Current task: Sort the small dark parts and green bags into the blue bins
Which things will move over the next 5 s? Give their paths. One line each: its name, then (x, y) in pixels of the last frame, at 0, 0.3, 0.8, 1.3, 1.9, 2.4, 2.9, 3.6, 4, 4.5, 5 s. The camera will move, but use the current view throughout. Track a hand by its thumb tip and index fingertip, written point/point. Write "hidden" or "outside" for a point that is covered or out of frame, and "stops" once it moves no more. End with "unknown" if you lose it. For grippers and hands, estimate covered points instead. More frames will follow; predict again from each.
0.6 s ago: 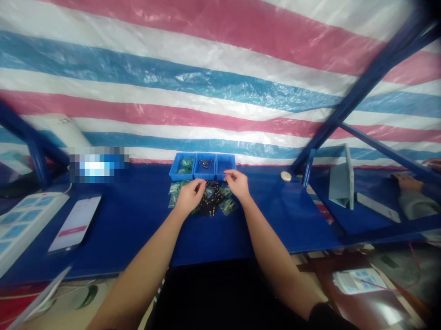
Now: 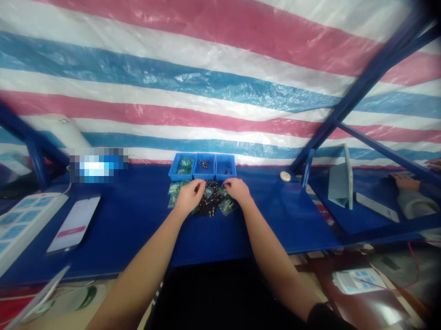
small dark part: hidden (223, 183) (208, 182) stops
right hand: (226, 185)/(223, 185) (226, 184)/(223, 185) (210, 184)/(209, 184) (209, 184)/(209, 184) (210, 185)/(208, 181) stops

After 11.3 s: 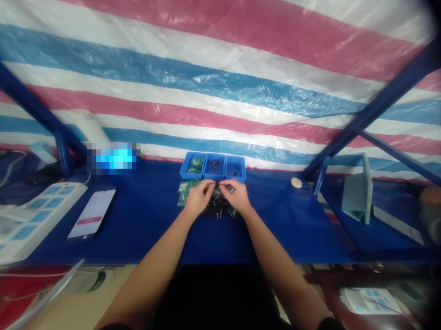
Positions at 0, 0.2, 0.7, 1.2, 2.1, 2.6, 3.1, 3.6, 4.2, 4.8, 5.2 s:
left hand: (214, 186)/(215, 184) (214, 186)/(214, 187) (216, 186)/(216, 185) (216, 186)/(216, 184) (215, 187)/(216, 186) (216, 189)/(217, 187) (221, 197)/(222, 196) (224, 198)/(224, 200) (224, 199)/(224, 200) (220, 200)/(225, 199) (220, 189)/(223, 189)
right hand: (222, 187)/(220, 183) (221, 187)/(219, 184) (223, 185)/(220, 182) (223, 185)/(221, 182) (237, 175)/(237, 170) (230, 197)/(224, 186) (228, 192)/(222, 184) (229, 189)/(225, 186) (229, 189)/(224, 187) (228, 189)/(223, 187) (229, 182)/(226, 179)

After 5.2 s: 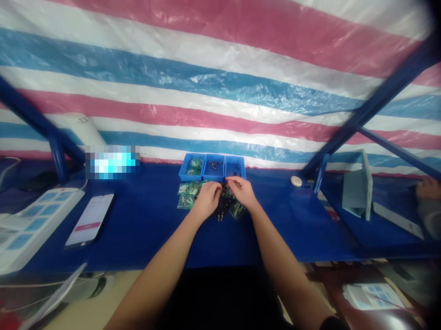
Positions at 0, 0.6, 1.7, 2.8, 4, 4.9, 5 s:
small dark part: (226, 180) (221, 184) stops
right hand: (230, 182)/(226, 180) (220, 188)/(217, 189) (222, 187)/(221, 185) stops

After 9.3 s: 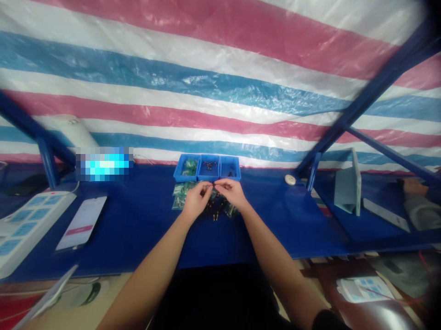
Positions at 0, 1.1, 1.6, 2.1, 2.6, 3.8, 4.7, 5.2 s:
right hand: (216, 187)/(215, 184) (227, 178)/(227, 169) (220, 194)/(218, 192) (219, 186)/(217, 186) (215, 190)/(216, 189) stops

